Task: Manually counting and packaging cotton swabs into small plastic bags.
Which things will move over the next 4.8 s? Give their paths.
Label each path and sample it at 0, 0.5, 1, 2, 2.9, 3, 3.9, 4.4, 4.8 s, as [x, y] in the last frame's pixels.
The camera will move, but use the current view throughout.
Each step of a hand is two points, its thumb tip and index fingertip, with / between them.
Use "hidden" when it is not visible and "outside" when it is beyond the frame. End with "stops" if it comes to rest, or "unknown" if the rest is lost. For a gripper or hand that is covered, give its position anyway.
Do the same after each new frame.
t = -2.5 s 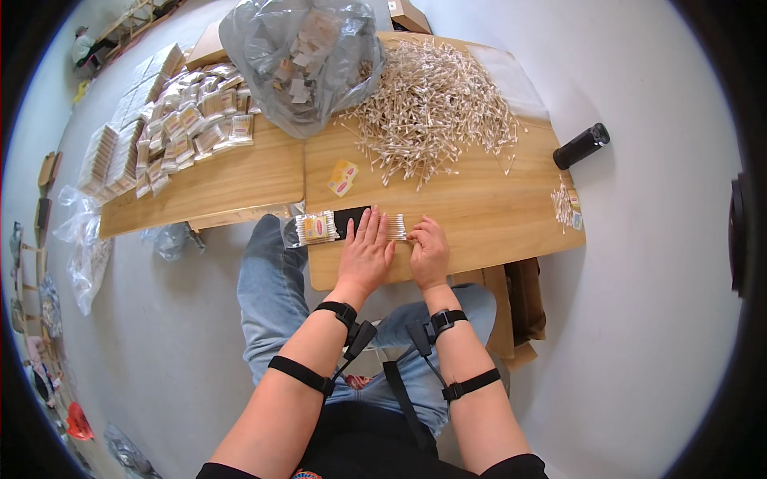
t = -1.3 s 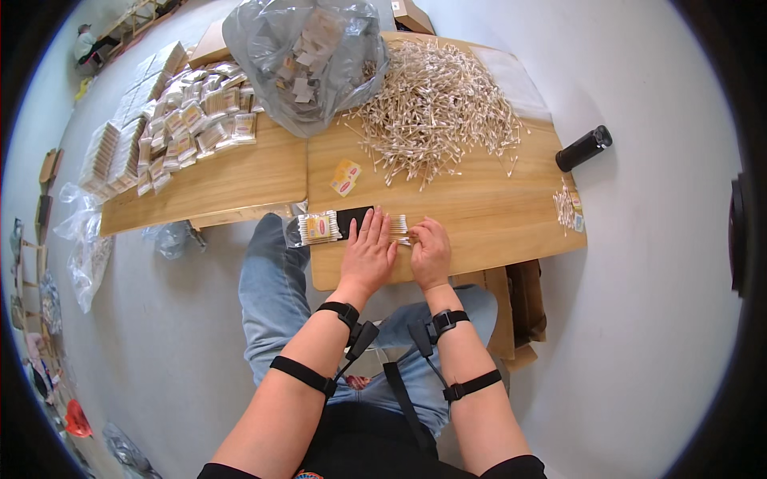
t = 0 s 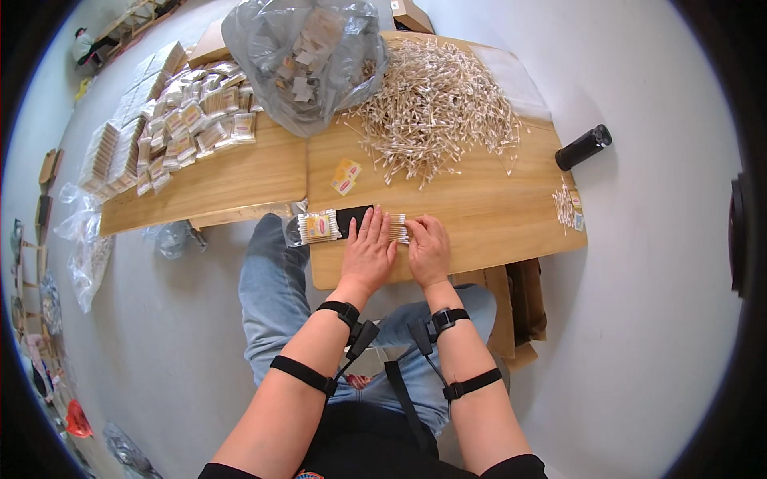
bunch of wooden cotton swabs: [395, 229] [395, 228] [395, 228] [393, 226] hidden hidden [349, 225] [349, 227] [343, 227]
right hand: [415, 236]/[410, 225] [412, 235]/[408, 221] [410, 235]/[408, 221] [398, 238]/[401, 210] unknown

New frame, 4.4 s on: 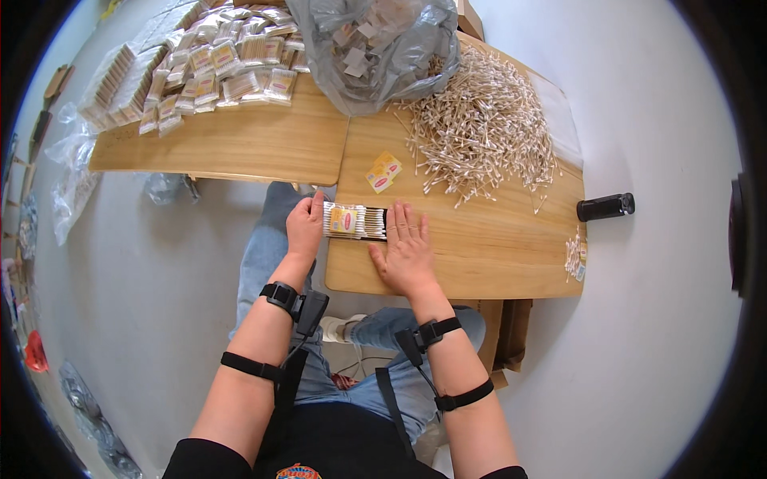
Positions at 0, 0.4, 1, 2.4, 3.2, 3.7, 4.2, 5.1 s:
small clear plastic swab bag with yellow label: [340, 219] [340, 220] [340, 219] [331, 214] [316, 215] [317, 213] [325, 213] [328, 216]
left hand: [320, 191]/[318, 212] [320, 192]/[319, 214] [314, 190]/[318, 207] [325, 220]/[336, 188] [199, 312]/[210, 271] unknown
right hand: [371, 244]/[393, 207] [357, 246]/[380, 207] [346, 244]/[372, 204] [330, 247]/[350, 205] [334, 241]/[358, 204] stops

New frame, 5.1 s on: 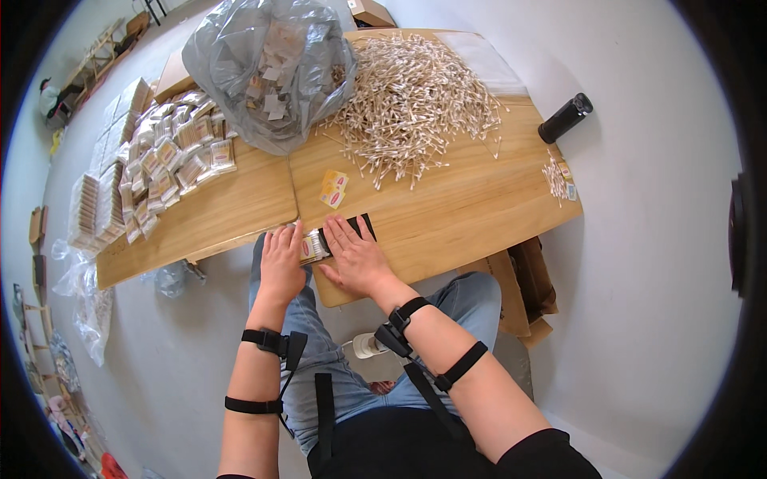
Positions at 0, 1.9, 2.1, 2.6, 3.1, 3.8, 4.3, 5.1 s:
small clear plastic swab bag with yellow label: [309, 247] [235, 262] [234, 262] [240, 258] [241, 261] [281, 258] [308, 245] [319, 247]
left hand: [292, 261]/[297, 222] [240, 290]/[228, 277] [239, 289]/[228, 277] [246, 282]/[233, 273] [247, 285]/[234, 274] [253, 294]/[245, 273] [292, 264]/[293, 229] [307, 250]/[306, 222]
right hand: [323, 266]/[328, 225] [496, 295]/[499, 284] [500, 292]/[503, 281] [489, 305]/[496, 294] [504, 290]/[502, 285] [533, 284]/[533, 279] [346, 265]/[348, 229] [317, 273]/[324, 231]

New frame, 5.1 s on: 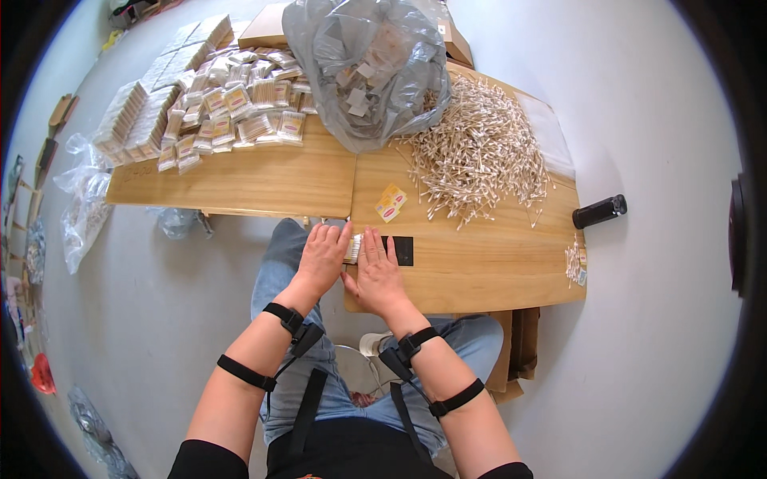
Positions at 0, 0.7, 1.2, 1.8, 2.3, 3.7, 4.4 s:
small clear plastic swab bag with yellow label: [348, 249] [309, 264] [388, 356] [391, 364] [396, 354] [396, 280] [395, 286]
left hand: [340, 249]/[350, 223] [308, 277]/[310, 245] [400, 361]/[415, 347] [405, 364]/[403, 349] [411, 354]/[411, 338] [396, 270]/[391, 269] [394, 274]/[398, 273]
right hand: [344, 273]/[363, 236] [319, 286]/[316, 260] [397, 355]/[400, 351] [406, 365]/[408, 361] [414, 351]/[418, 349] [410, 275]/[410, 276] [408, 275]/[407, 277]

